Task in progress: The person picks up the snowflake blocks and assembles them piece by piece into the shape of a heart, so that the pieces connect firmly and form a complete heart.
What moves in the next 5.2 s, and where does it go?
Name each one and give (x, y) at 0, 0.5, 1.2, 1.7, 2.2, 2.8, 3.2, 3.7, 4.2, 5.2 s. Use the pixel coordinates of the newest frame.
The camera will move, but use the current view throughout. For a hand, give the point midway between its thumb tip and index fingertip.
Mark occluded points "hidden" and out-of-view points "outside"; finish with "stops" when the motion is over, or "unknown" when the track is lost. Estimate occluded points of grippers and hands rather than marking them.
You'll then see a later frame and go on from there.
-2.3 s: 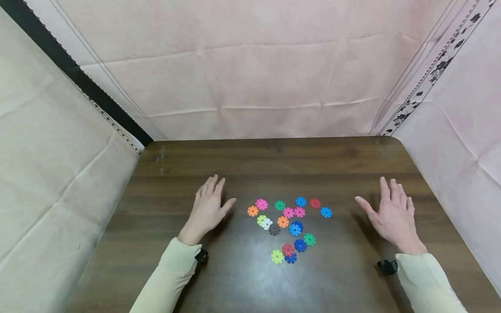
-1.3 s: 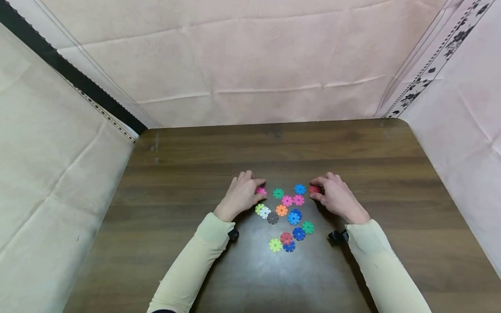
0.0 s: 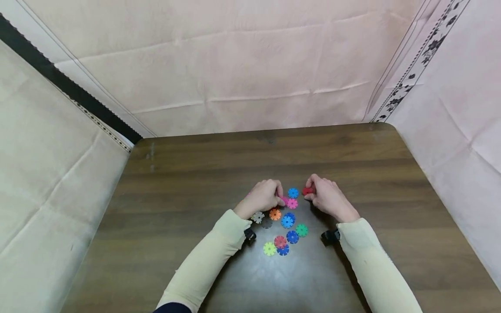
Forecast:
red snowflake block: (308, 191) (302, 153) (295, 158) (290, 163) (290, 162) (289, 166) (289, 167) (289, 164) (274, 159) (263, 169)
pink snowflake block: (284, 201) (279, 161) (276, 166) (277, 168) (277, 167) (277, 169) (278, 171) (277, 166) (262, 157) (258, 158)
left hand: (281, 199) (274, 157) (272, 160) (273, 162) (275, 162) (278, 164) (279, 165) (274, 160) (260, 153) (253, 153)
right hand: (305, 191) (301, 154) (291, 161) (285, 167) (286, 165) (285, 169) (286, 168) (287, 164) (290, 176) (289, 195)

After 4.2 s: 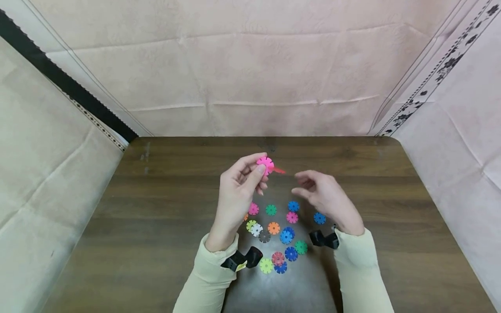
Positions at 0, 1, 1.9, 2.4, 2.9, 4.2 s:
red snowflake block: (279, 170) (267, 180) (259, 191) (259, 192) (263, 193) (269, 192)
pink snowflake block: (265, 166) (261, 167) (266, 179) (266, 179) (269, 180) (274, 179)
light blue snowflake block: (294, 206) (292, 204) (279, 181) stops
left hand: (264, 163) (257, 162) (266, 170) (266, 170) (270, 172) (273, 171)
right hand: (293, 186) (290, 205) (279, 184) (281, 186) (280, 187) (282, 180)

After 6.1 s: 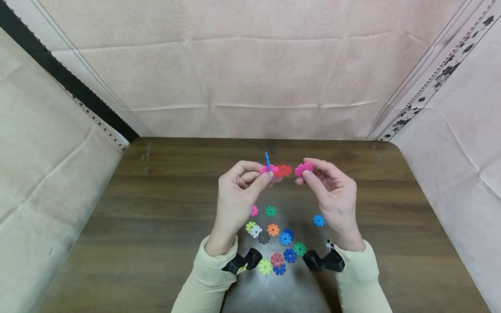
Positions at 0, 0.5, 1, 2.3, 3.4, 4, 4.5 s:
red snowflake block: (283, 170) (287, 175) (290, 177) (291, 174) (266, 164) (267, 170) (268, 175)
pink snowflake block: (269, 170) (274, 174) (276, 177) (278, 178) (266, 178) (266, 183) (265, 186)
light blue snowflake block: (268, 161) (273, 164) (275, 165) (274, 165) (250, 174) (250, 177) (249, 182)
pink snowflake block: (304, 170) (303, 173) (303, 174) (302, 171) (269, 153) (272, 158) (272, 162)
light blue snowflake block: (319, 221) (319, 221) (319, 221) (319, 221) (319, 220) (319, 216) (315, 209)
right hand: (303, 169) (304, 170) (304, 172) (303, 168) (317, 221) (317, 220) (314, 211)

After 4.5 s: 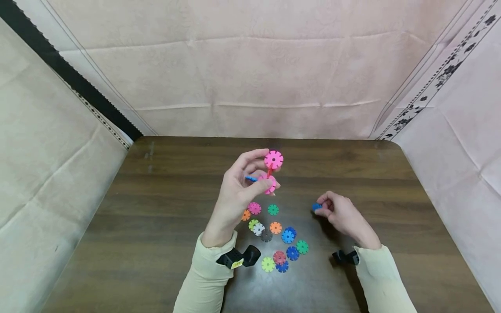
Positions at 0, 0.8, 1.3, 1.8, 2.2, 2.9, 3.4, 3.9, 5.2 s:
red snowflake block: (270, 172) (279, 182) (279, 185) (280, 186) (279, 187) (282, 191) (270, 185) (259, 180) (254, 179)
pink snowflake block: (268, 183) (275, 193) (269, 191) (269, 192) (270, 193) (274, 197) (265, 193) (254, 190) (252, 191)
light blue snowflake block: (251, 179) (258, 185) (260, 189) (261, 192) (261, 192) (266, 198) (251, 186) (236, 180) (245, 192)
pink snowflake block: (274, 160) (286, 171) (287, 175) (288, 176) (286, 176) (288, 179) (274, 168) (264, 167) (256, 167)
light blue snowflake block: (317, 207) (303, 179) (299, 183) (299, 184) (299, 184) (297, 185) (289, 174) (276, 174) (269, 170)
orange snowflake block: (276, 228) (276, 228) (276, 228) (276, 228) (276, 228) (276, 228) (276, 228) (276, 228) (286, 181)
left hand: (268, 166) (281, 176) (286, 179) (287, 180) (287, 179) (291, 182) (276, 169) (261, 164) (257, 166)
right hand: (316, 209) (301, 181) (299, 188) (297, 188) (298, 189) (297, 191) (293, 188) (277, 227) (286, 180)

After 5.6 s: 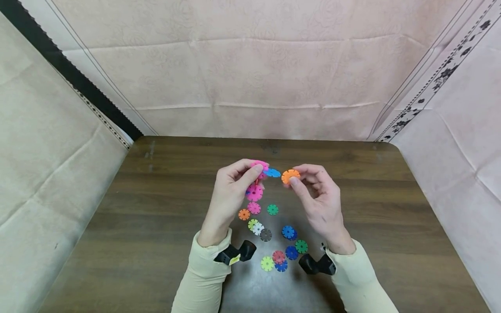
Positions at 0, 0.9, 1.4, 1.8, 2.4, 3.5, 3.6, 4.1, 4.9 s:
red snowflake block: (258, 182) hidden hidden (262, 182) (263, 184) (254, 174) (254, 174) (248, 177) (257, 191)
pink snowflake block: (254, 192) (258, 194) (260, 197) (258, 193) (260, 195) (260, 185) (260, 185) (253, 188) (262, 202)
light blue snowflake block: (248, 192) hidden hidden (248, 192) (252, 195) (248, 193) (248, 194) (240, 195) (248, 206)
pink snowflake block: (260, 168) (265, 171) (267, 171) (266, 171) (265, 171) (244, 163) (245, 163) (242, 166) (255, 180)
light blue snowflake block: (272, 173) (276, 178) (278, 178) (277, 176) (277, 174) (256, 158) (256, 158) (253, 161) (264, 171)
orange snowflake block: (290, 177) (290, 181) (291, 181) (289, 181) (289, 176) (264, 152) (265, 152) (260, 154) (272, 166)
light blue snowflake block: (288, 232) (288, 232) (288, 232) (288, 232) (288, 232) (279, 232) (279, 231) (276, 197) (288, 173)
left hand: (262, 168) (268, 173) (273, 174) (265, 167) (268, 167) (253, 156) (254, 156) (252, 154) (268, 161)
right hand: (291, 176) (290, 181) (292, 180) (294, 176) (301, 172) (282, 231) (280, 231) (277, 202) (289, 176)

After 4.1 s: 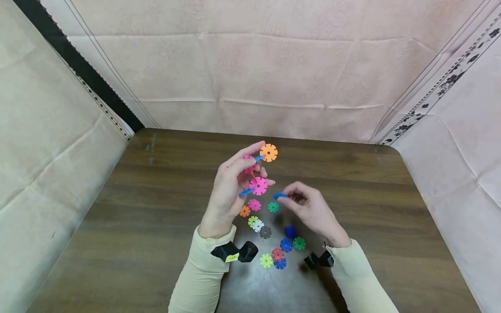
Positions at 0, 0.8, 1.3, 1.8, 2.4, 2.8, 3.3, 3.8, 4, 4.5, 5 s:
red snowflake block: (253, 174) (262, 188) (263, 193) (266, 195) (266, 188) (264, 189) (262, 196) (258, 199) stops
pink snowflake block: (258, 185) (266, 200) (266, 204) (270, 205) (275, 196) (272, 197) (268, 205) (263, 210) stops
light blue snowflake block: (245, 192) (252, 203) (254, 208) (255, 209) (266, 205) (263, 206) (256, 211) (249, 216) stops
pink snowflake block: (247, 163) (260, 178) (262, 185) (265, 185) (256, 180) (254, 181) (257, 185) (255, 188) stops
light blue snowflake block: (259, 158) (269, 169) (273, 175) (275, 176) (260, 169) (260, 171) (265, 177) (262, 180) stops
orange snowflake block: (268, 152) (280, 164) (283, 170) (286, 171) (267, 158) (267, 160) (274, 169) (273, 173) stops
light blue snowflake block: (279, 196) (296, 172) (297, 174) (297, 175) (280, 154) (282, 158) (288, 170) (287, 175) stops
dark blue snowflake block: (286, 245) (286, 245) (286, 245) (286, 245) (286, 245) (287, 241) (285, 239) (283, 232) (282, 230) (285, 197) (301, 181)
left hand: (258, 151) (274, 159) (275, 178) (279, 177) (265, 155) (264, 159) (270, 168) (272, 168) (272, 167) (270, 166) (273, 169)
right hand: (279, 200) (295, 175) (294, 177) (295, 177) (283, 231) (285, 234) (285, 232) (282, 234) (282, 232) (285, 196) (300, 179)

